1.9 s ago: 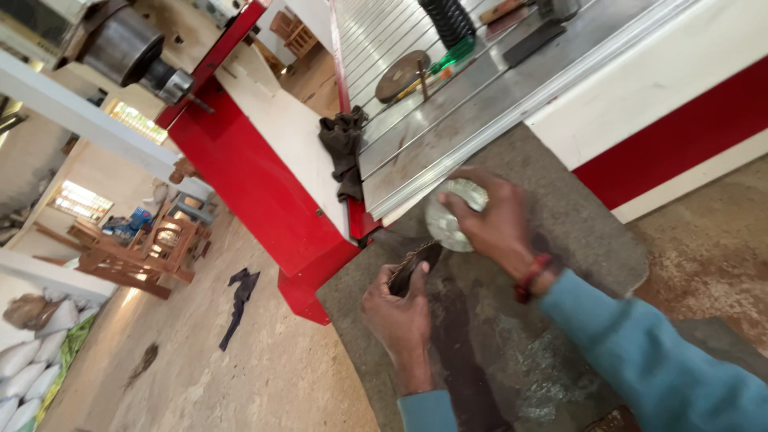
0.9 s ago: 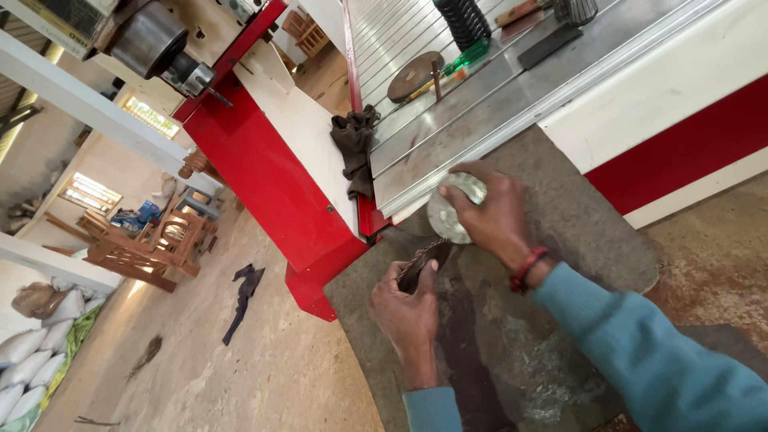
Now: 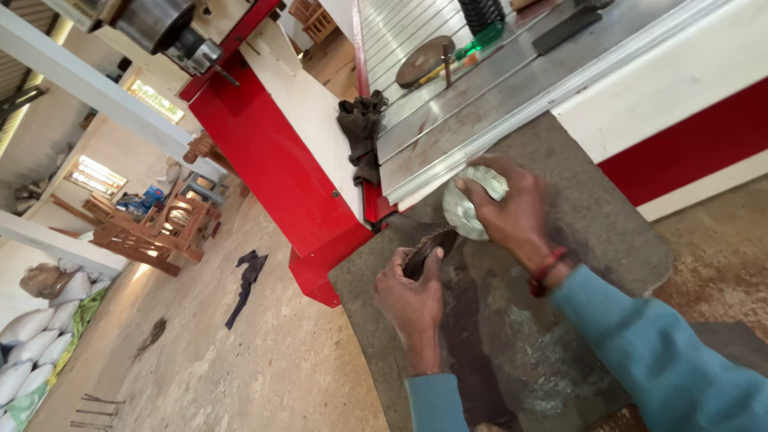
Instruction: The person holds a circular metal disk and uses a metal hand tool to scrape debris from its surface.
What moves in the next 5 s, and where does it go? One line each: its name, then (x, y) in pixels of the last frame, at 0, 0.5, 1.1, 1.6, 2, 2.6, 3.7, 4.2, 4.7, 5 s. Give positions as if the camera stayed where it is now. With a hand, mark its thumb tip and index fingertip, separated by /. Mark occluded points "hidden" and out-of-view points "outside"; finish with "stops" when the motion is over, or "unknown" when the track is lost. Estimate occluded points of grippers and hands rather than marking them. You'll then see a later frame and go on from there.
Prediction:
shiny silver grinding disk: (475, 203) (463, 199) (470, 200) (457, 192) (502, 252) (485, 270) (489, 195) (485, 202) (467, 183) (473, 187)
dark toothed circular saw blade: (430, 252) (429, 256) (428, 254) (427, 253) (426, 249) (422, 249) (422, 239) stops
left hand: (438, 250)/(425, 257) (438, 253)/(424, 264) (435, 251)/(423, 258) (435, 251)/(423, 259) (434, 250)/(424, 242) (432, 251)/(423, 246) (433, 239)/(422, 238) (429, 241)/(420, 238) (431, 242)/(421, 243) (427, 241)/(419, 245)
right hand: (461, 181)/(471, 163) (452, 178)/(459, 160) (457, 179)/(466, 163) (446, 178)/(455, 160) (476, 245)/(465, 202) (457, 258)/(453, 225) (466, 182)/(472, 158) (464, 187)/(470, 169) (448, 165)/(455, 147) (454, 170)/(463, 151)

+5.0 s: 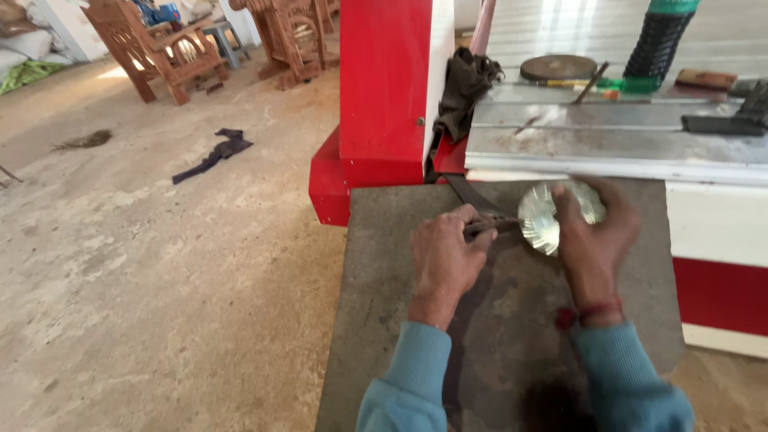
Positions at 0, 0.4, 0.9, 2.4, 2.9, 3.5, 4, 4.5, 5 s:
shiny silver grinding disk: (560, 216) (552, 207) (563, 228) (552, 219) (561, 234) (559, 240) (552, 221) (559, 234) (554, 219)
left hand: (494, 233)/(482, 233) (495, 235)/(483, 228) (494, 235)/(482, 228) (500, 242)/(485, 237) (497, 243)/(481, 242) (492, 243)/(481, 246) stops
right hand: (558, 191)/(572, 181) (554, 180)/(569, 175) (562, 200)/(579, 193) (557, 193)/(570, 185) (566, 204)/(578, 196) (562, 213)/(572, 204) (560, 199)/(568, 192) (567, 207)/(574, 198) (561, 196)/(569, 190)

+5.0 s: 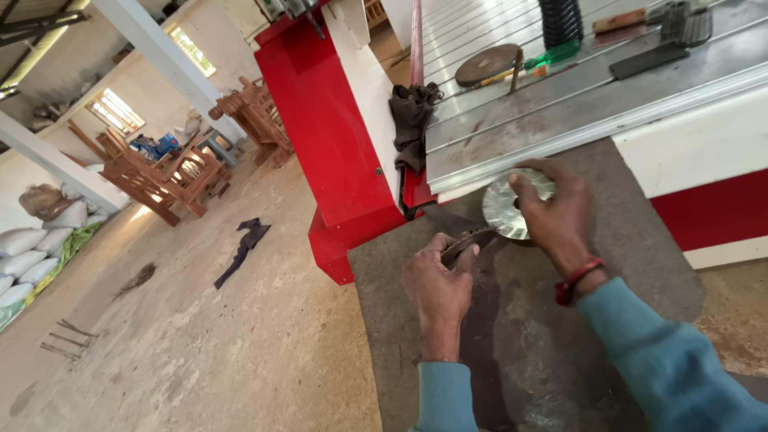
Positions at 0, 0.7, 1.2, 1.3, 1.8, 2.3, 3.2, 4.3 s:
shiny silver grinding disk: (520, 203) (520, 203) (531, 218) (529, 218) (514, 202) (541, 280) (520, 298) (551, 244)
right hand: (515, 180)/(523, 171) (516, 178)/(525, 167) (525, 191)/(531, 178) (521, 187)/(531, 173) (508, 175)/(518, 166) (518, 260)/(514, 219) (491, 277)/(499, 238) (535, 229)/(539, 207)

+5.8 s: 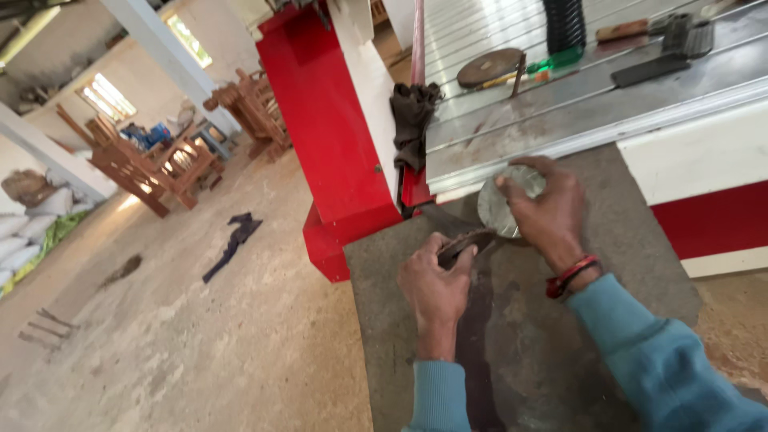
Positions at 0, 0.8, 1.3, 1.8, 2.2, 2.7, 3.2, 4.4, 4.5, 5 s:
shiny silver grinding disk: (512, 202) (535, 226) (519, 205) (534, 224) (517, 208) (533, 224) (520, 211) (534, 226) (529, 218) (514, 210)
right hand: (504, 182)/(520, 167) (525, 202)/(538, 184) (511, 182)/(527, 167) (529, 200)/(542, 185) (512, 189)/(524, 174) (526, 200)/(537, 181) (517, 191)/(528, 178) (529, 203)/(540, 186) (524, 191)/(537, 176) (511, 188)/(522, 174)

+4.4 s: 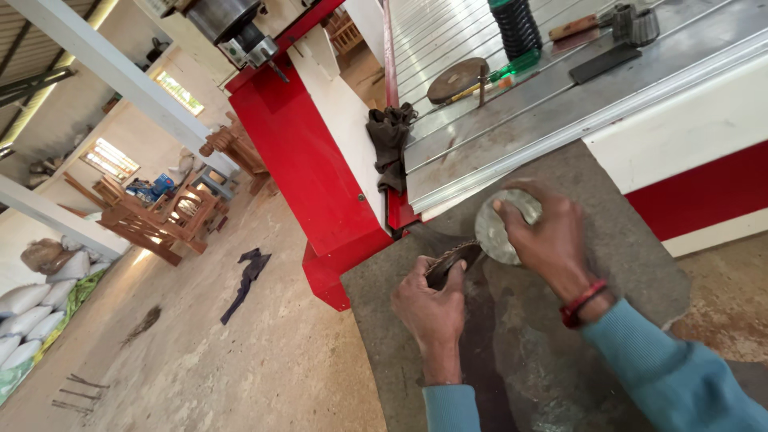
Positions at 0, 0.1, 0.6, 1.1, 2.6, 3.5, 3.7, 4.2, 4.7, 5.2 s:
shiny silver grinding disk: (509, 226) (503, 218) (489, 212) (507, 224) (490, 205) (503, 219) (488, 205) (508, 225) (493, 210) (496, 215)
right hand: (499, 204)/(508, 185) (492, 193)/(504, 176) (481, 191)/(490, 175) (495, 200)/(503, 183) (481, 183)/(489, 167) (493, 193)/(502, 176) (480, 186)/(487, 171) (498, 200)/(506, 183) (483, 188)/(491, 173) (484, 193)/(492, 176)

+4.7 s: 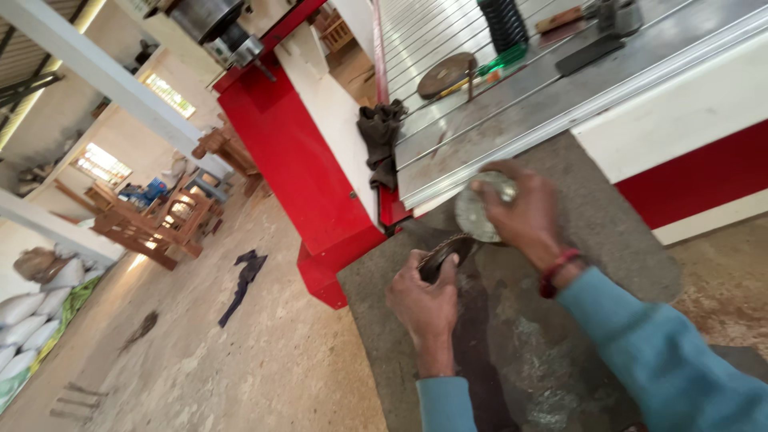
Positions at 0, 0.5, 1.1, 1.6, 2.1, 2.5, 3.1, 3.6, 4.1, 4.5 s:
shiny silver grinding disk: (487, 206) (489, 211) (482, 203) (498, 214) (486, 203) (483, 202) (496, 211) (480, 200) (498, 220) (518, 219)
right hand: (476, 185)/(485, 171) (477, 190)/(485, 174) (472, 181)/(480, 166) (486, 189)/(495, 171) (477, 184)/(484, 171) (476, 181)/(484, 166) (483, 185)/(495, 170) (470, 175)/(477, 161) (487, 195)/(495, 179) (502, 190)/(507, 179)

